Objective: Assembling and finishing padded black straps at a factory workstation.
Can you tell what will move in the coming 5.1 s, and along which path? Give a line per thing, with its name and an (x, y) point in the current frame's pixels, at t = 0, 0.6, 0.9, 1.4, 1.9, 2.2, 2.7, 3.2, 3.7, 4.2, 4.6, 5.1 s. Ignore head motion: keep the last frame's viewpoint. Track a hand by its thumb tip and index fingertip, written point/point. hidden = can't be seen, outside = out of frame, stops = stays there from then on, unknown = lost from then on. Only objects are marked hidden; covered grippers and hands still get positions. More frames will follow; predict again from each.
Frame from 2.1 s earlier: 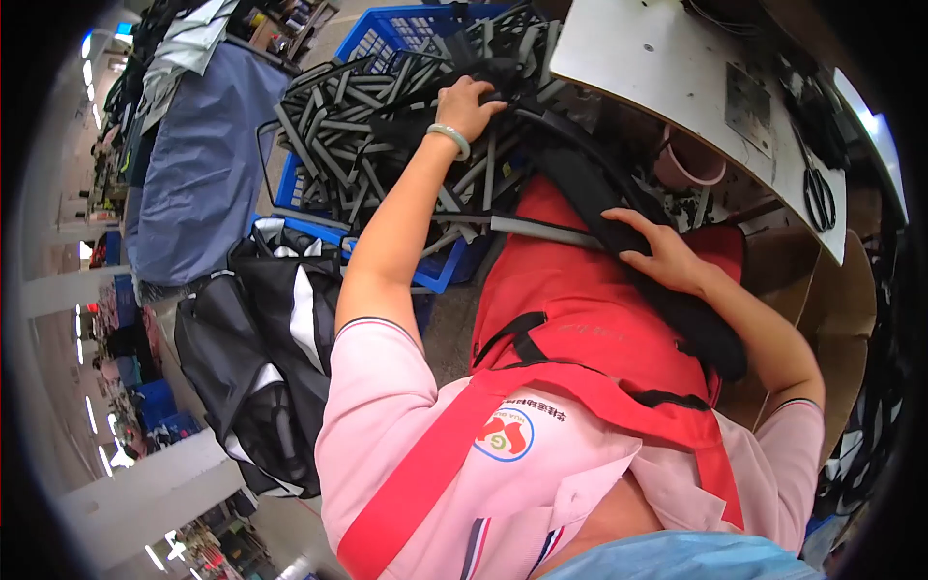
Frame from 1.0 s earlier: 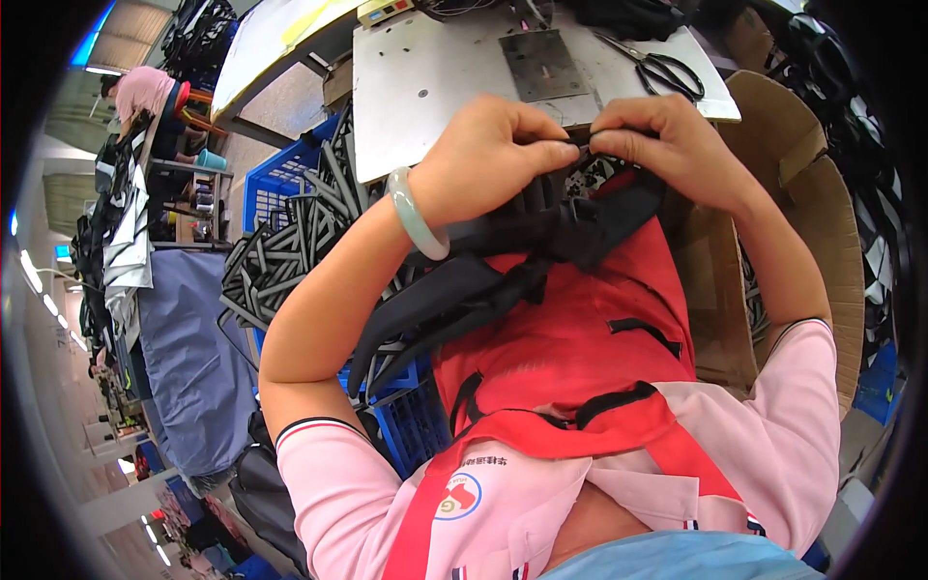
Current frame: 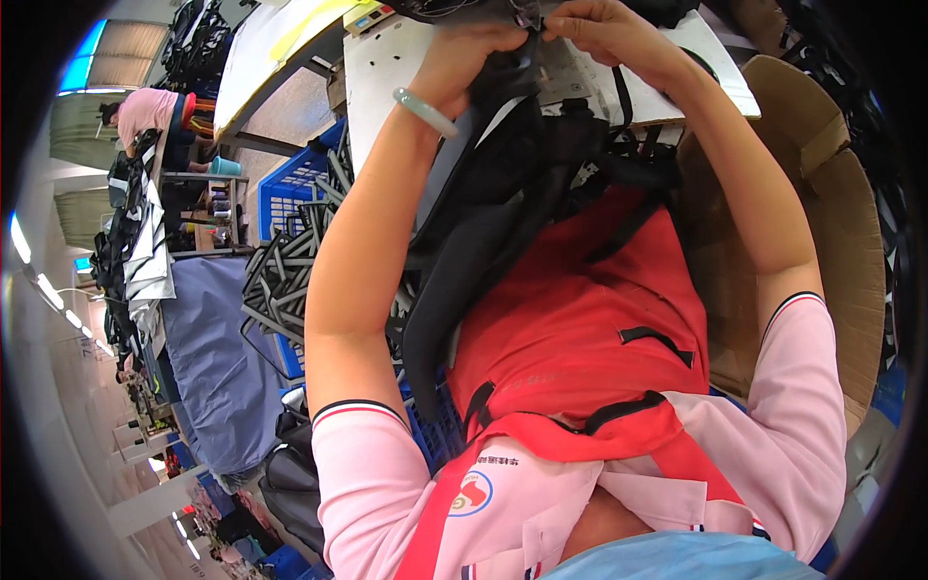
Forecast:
padded black shoulder strap: (471, 159) (466, 212) (496, 256) (526, 312) (695, 260) (697, 259) (647, 233) (666, 262) (677, 149) (646, 98) (652, 116) (652, 116)
padded black shoulder strap: (464, 261) (469, 293) (472, 320) (450, 345) (479, 269) (456, 275) (440, 323) (437, 295) (457, 182) (460, 149) (441, 162) (451, 174)
padded black shoulder strap: hidden hidden hidden hidden hidden (483, 310) (476, 320) (472, 307) (460, 255) (457, 241) (451, 245) (459, 248)
left hand: (520, 36)/(526, 32) (517, 102)/(510, 95) (539, 173)/(540, 168) (579, 206)/(591, 184) (556, 193)/(557, 187) (548, 176)/(553, 166) (543, 194)/(544, 188) (544, 163)/(547, 159) (521, 70)/(533, 67) (504, 42)/(518, 41) (496, 47)/(510, 45) (527, 56)/(537, 55)
right hand: (550, 22)/(549, 41) (552, 190)/(550, 176) (540, 239)/(524, 220) (551, 330)/(502, 258) (631, 249)/(663, 203) (647, 241)/(640, 230) (609, 178)/(601, 140) (576, 175)/(585, 188) (571, 67)/(572, 75) (551, 37)/(551, 46) (572, 36)/(565, 55) (556, 43)/(560, 57)

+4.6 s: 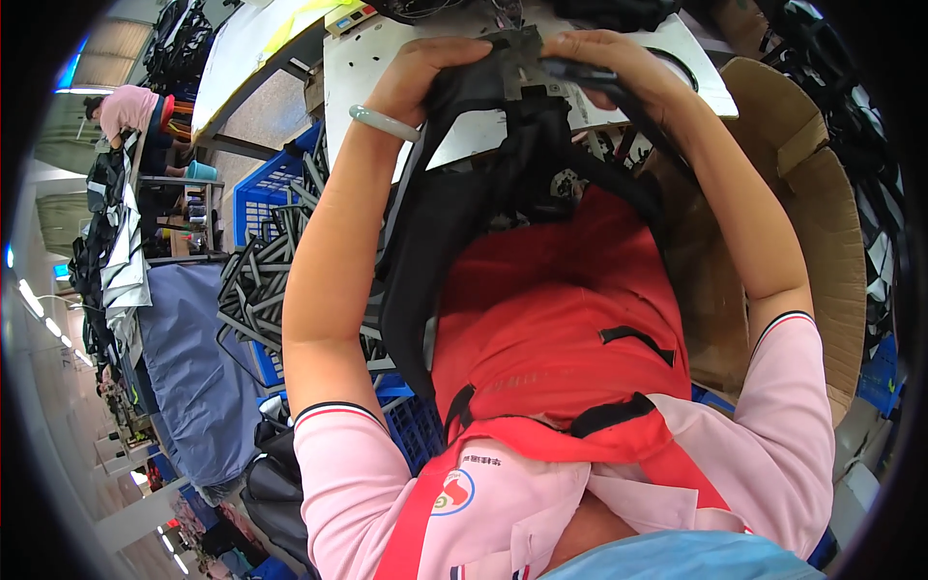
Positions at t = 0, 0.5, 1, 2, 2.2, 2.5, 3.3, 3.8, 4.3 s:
padded black shoulder strap: (635, 113) (637, 111) (642, 94) (382, 178) (348, 196) (308, 220) (336, 239) stops
padded black shoulder strap: (420, 159) (430, 172) (437, 147) (455, 327) (453, 324) (446, 327) (480, 315) (469, 313) (429, 301)
padded black shoulder strap: (428, 246) (436, 249) (437, 238) (421, 353) (421, 353) (421, 353) hidden hidden (434, 337)
left hand: (480, 45)/(494, 44) (510, 55)/(520, 55) (505, 20)/(518, 10) (556, 331)/(551, 327) (557, 329)/(551, 324) (559, 335)/(554, 327) (505, 255)/(499, 246) (464, 335)/(447, 311) (421, 323)/(400, 305)
right hand: (557, 36)/(549, 54) (540, 43)/(544, 56) (562, 7)/(567, 22) unknown

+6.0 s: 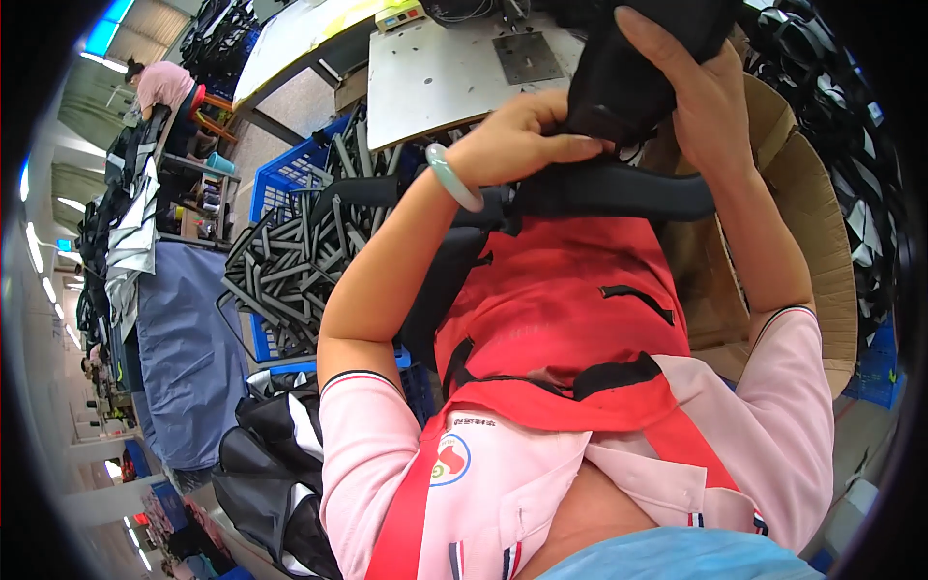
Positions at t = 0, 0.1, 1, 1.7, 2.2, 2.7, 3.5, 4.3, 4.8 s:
padded black shoulder strap: (638, 70) (660, 60) (611, 145) (609, 71) (608, 69) (616, 94) (653, 97) (630, 103) (625, 77)
padded black shoulder strap: (616, 193) (609, 196) (602, 206) (607, 151) (597, 142) (605, 144) (638, 176) (617, 167) (609, 137)
padded black shoulder strap: (442, 283) (442, 283) (442, 283) (439, 233) (445, 225) (443, 225) (440, 271) (433, 241) (435, 221)
left hand: (599, 150)/(607, 139) (591, 153)/(600, 141) (546, 122)/(549, 102) (519, 43)/(527, 47) (513, 36)/(524, 40) (516, 38)/(526, 44) (535, 125)/(549, 120) (524, 96)/(527, 101) (527, 54)/(533, 56)
right hand: (638, 21)/outside (658, 43)/(654, 23) (567, 130)/(571, 124) (546, 42)/(548, 56) (540, 26)/(534, 40) (551, 76)/(537, 71) (592, 68)/(574, 49) (556, 90)/(554, 92) (551, 44)/(552, 54)

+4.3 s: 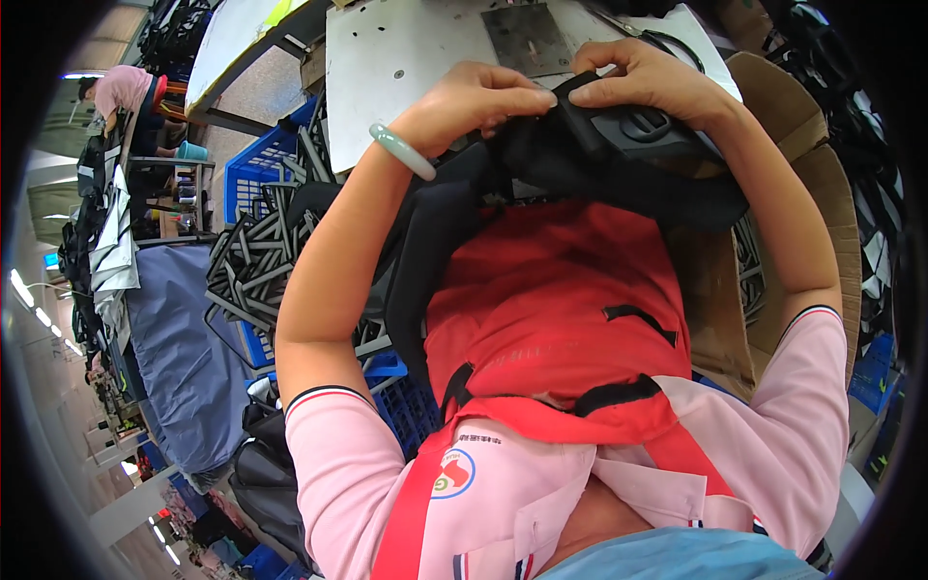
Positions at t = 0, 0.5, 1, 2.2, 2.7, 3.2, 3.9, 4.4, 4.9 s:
padded black shoulder strap: (682, 145) (676, 99) (669, 74) hidden (318, 203) (306, 181) stops
padded black shoulder strap: (638, 186) (634, 149) (627, 127) (607, 305) (591, 304) (598, 278) (687, 208) (652, 232) (641, 249)
padded black shoulder strap: (420, 261) (422, 239) (420, 220) (388, 296) (388, 296) (386, 300) (394, 291) (385, 300) (420, 326)
left hand: (536, 107)/(537, 107) (541, 46)/(547, 45) (518, 6)/(529, 10) (567, 281)/(573, 281) (563, 278)/(576, 273) (521, 246)/(529, 238) (548, 245)/(549, 222) (532, 246)/(553, 237) (557, 241)/(562, 245)
right hand: (581, 104)/(573, 97) (575, 32)/(573, 43) outside/(548, 7) (96, 102)/(128, 103) (370, 235)/(371, 229) (543, 275)/(509, 232) (648, 214)/(615, 177) (610, 241)/(610, 206) (594, 247)/(600, 226)

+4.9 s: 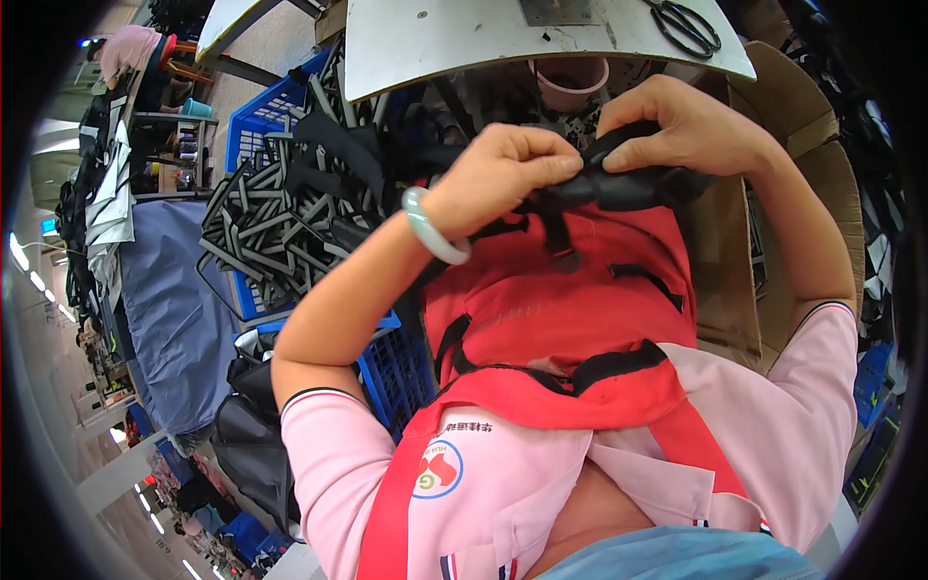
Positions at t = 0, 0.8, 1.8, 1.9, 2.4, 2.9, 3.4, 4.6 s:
padded black shoulder strap: (660, 181) (713, 85) (687, 46) (685, 46) (687, 66) (669, 30) (659, 17) (672, 24)
padded black shoulder strap: (420, 268) (430, 164) (446, 123) (451, 125) (445, 143) (448, 135) (458, 118) (469, 122)
left hand: (575, 167)/(578, 175) (559, 31)/(560, 35) outside outside (558, 6)/(563, 11) outside outside outside
right hand: (614, 170)/(619, 155) (605, 31)/(605, 43) outside outside outside/(581, 9) outside outside outside

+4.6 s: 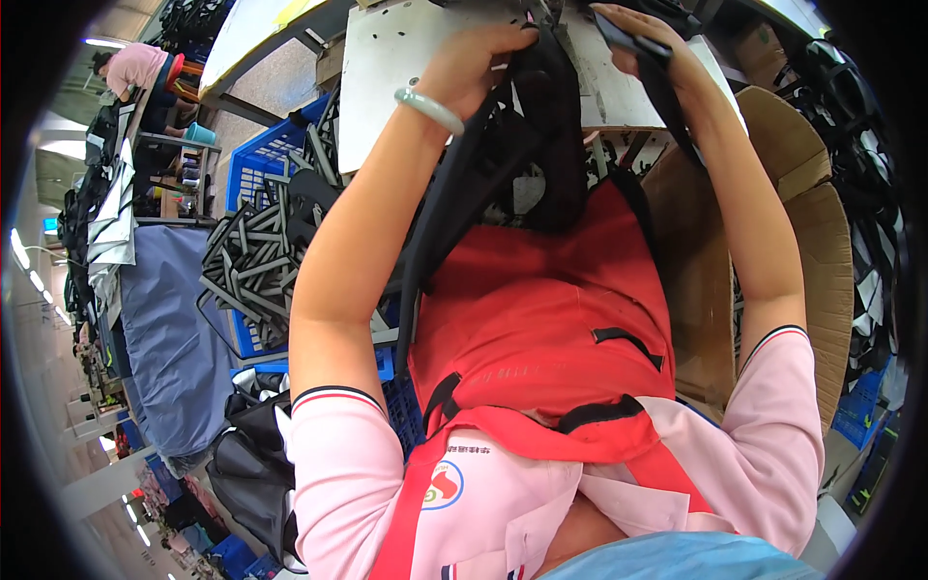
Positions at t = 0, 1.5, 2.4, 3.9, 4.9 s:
padded black shoulder strap: (660, 90) (672, 192) (678, 97) hidden (328, 196)
padded black shoulder strap: (457, 188) (460, 267) (479, 202) (420, 292) (399, 285)
left hand: (529, 35)/(537, 36) (526, 169)/(537, 160) (509, 66)/(523, 70) (569, 328)/(573, 320) (488, 225)/(494, 213)
right hand: (613, 12)/(587, 8) (588, 120)/(589, 127) (576, 11)/(558, 20) unknown

